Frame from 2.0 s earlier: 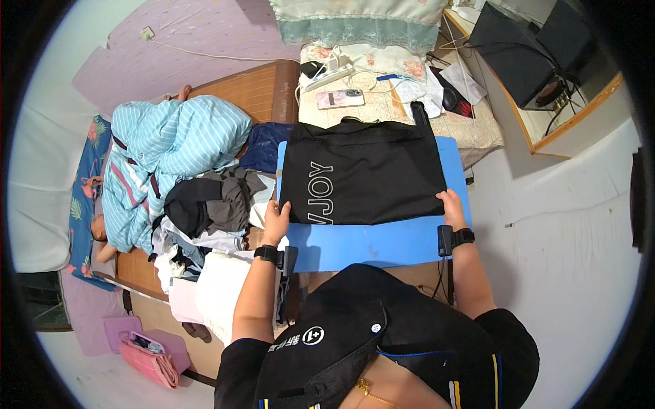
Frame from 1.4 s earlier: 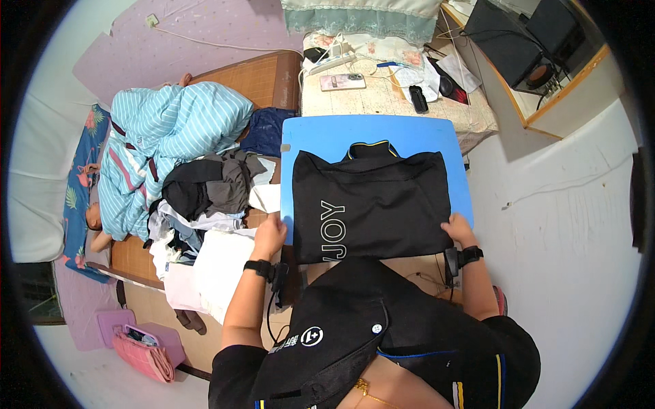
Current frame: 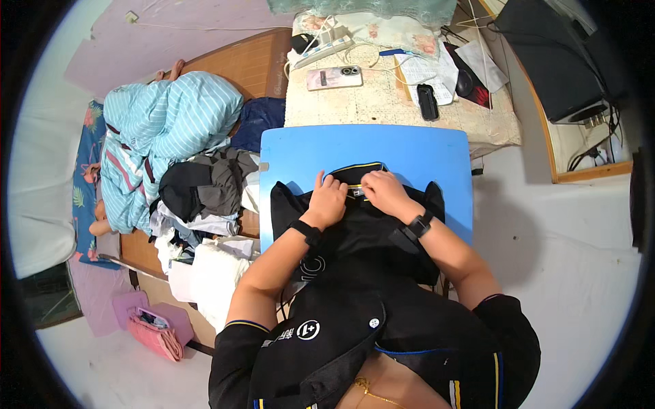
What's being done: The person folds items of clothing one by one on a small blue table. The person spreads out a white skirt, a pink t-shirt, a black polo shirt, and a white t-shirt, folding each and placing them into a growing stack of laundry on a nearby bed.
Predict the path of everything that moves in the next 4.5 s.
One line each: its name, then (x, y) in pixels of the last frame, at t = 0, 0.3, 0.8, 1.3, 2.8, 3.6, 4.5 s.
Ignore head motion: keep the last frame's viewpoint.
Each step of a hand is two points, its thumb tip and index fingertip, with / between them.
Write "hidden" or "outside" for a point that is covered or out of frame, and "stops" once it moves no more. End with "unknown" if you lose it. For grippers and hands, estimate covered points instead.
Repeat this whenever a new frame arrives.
black polo shirt with white lettering: (356, 230) (349, 230) (339, 231) (345, 237) (355, 224) (355, 234) (354, 220)
left hand: (339, 199)/(342, 189) (332, 194)/(334, 192) (330, 185)/(333, 183) (351, 211)/(353, 200) (346, 159)/(350, 166) (289, 210)/(295, 186) (263, 179)/(260, 180)
right hand: (363, 188)/(368, 187) (356, 193)/(358, 194) (367, 196)/(361, 191) (359, 190)/(363, 180) (360, 173)/(365, 167) (420, 180)/(424, 164) (437, 164)/(438, 173)

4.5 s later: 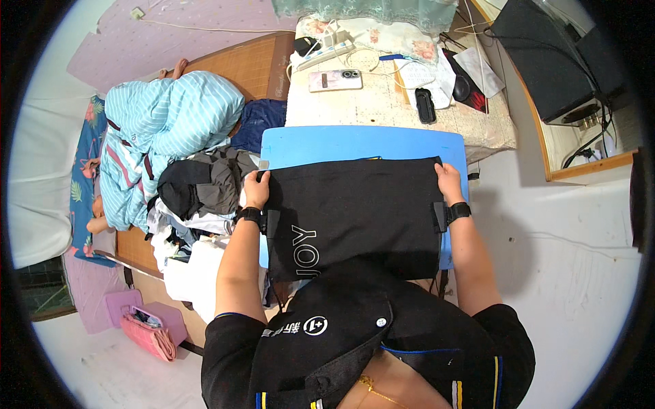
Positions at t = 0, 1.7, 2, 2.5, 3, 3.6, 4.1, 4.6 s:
black polo shirt with white lettering: (354, 215) (341, 189) (335, 193) (350, 198) (353, 199) (374, 264) (417, 234) (376, 197)
left hand: (267, 173)/(263, 174) (337, 256)/(348, 224) (338, 250)/(341, 222) (334, 185)/(345, 178) (338, 184)/(351, 175) (323, 167)/(351, 162) (386, 125)/(397, 126) (308, 160)/(312, 162)
right hand: (436, 163)/(438, 172) (408, 247)/(406, 233) (410, 234)/(410, 224) (386, 256)/(375, 243) (343, 252)/(360, 242) (463, 229)/(466, 215) (511, 209)/(512, 195) (335, 246)/(325, 233)

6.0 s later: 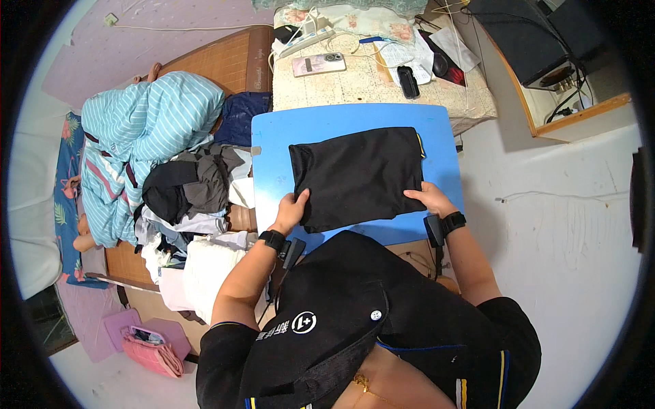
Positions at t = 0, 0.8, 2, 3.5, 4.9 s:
black polo shirt with white lettering: (358, 178) (356, 183) (361, 176) (305, 300) (156, 313)
left hand: (303, 192)/(301, 200) (308, 167)/(295, 174) (363, 173)/(341, 139) (257, 320)/(256, 307) (134, 314)/(134, 308)
right hand: (407, 191)/(405, 190) (396, 163)/(403, 144) (388, 152)/(394, 131) (335, 310)/(337, 302) (151, 326)/(157, 324)

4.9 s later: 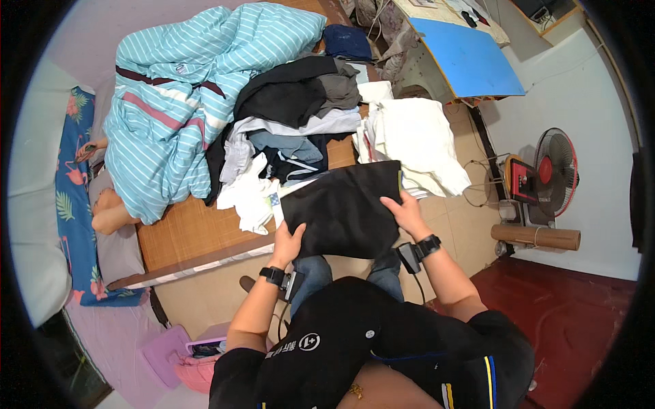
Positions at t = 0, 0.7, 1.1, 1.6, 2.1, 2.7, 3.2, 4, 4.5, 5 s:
black polo shirt with white lettering: (343, 211) (306, 205) (306, 215) stops
white short-sleeved collared shirt: (249, 196) (249, 196) (239, 183) (276, 157) (527, 243) (559, 226) (559, 138) (544, 79) (522, 52) (474, 48)
left hand: (305, 225)/(300, 216) (246, 213)/(239, 214) (237, 186)/(231, 188) (245, 143)/(255, 141) (562, 230)/(557, 228) (573, 211)/(573, 203) (576, 132)/(571, 111) (561, 78)/(557, 69) (527, 27)/(522, 22) (469, 28)/(457, 18)
right hand: (386, 198)/(388, 194) (316, 213)/(319, 198) (328, 224)/(332, 218) (317, 203)/(330, 167) (551, 259)/(556, 242) (580, 237)/(575, 233) (580, 145)/(575, 141) (561, 73)/(556, 69) (546, 49)/(543, 50) (511, 51)/(511, 52)

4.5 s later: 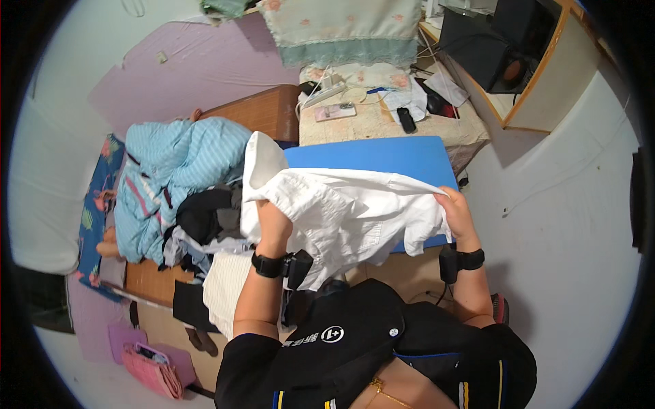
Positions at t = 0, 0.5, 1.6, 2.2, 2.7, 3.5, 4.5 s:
white short-sleeved collared shirt: (338, 217) (339, 184) (377, 163) (362, 161) (353, 173) (365, 169) (360, 163)
left hand: (290, 183)/(288, 171) (302, 172)/(294, 157) (363, 159)/(350, 140) (321, 187)/(301, 167) (282, 175)/(285, 188) (356, 172)/(347, 161) (325, 194)/(325, 173)
right hand: (435, 193)/(428, 194) (419, 185)/(430, 183) (456, 151)/(458, 152) (413, 143)/(418, 132) (401, 162)/(405, 144) (393, 175)/(398, 159) (352, 152)/(358, 147)

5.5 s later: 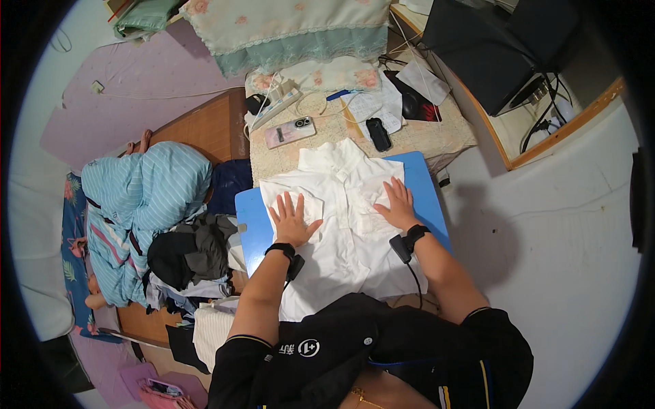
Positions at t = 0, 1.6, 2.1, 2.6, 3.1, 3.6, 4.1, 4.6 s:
white short-sleeved collared shirt: (343, 230) (360, 210) (352, 230) (344, 258) (332, 283) (328, 308) (322, 335) (331, 267)
left hand: (320, 221)/(298, 196) (402, 177)/(406, 158) (389, 225)/(380, 197) (291, 302)/(278, 288) (275, 325)/(271, 323) (269, 347)/(277, 342) (261, 361)/(271, 358) (235, 258)/(249, 253)
right hand: (381, 204)/(386, 184) (411, 211)/(411, 204) (401, 221)/(402, 204) (414, 275)/(425, 263) (404, 310)/(408, 303) (417, 324)/(419, 306) (426, 334)/(417, 332) (432, 213)/(423, 214)

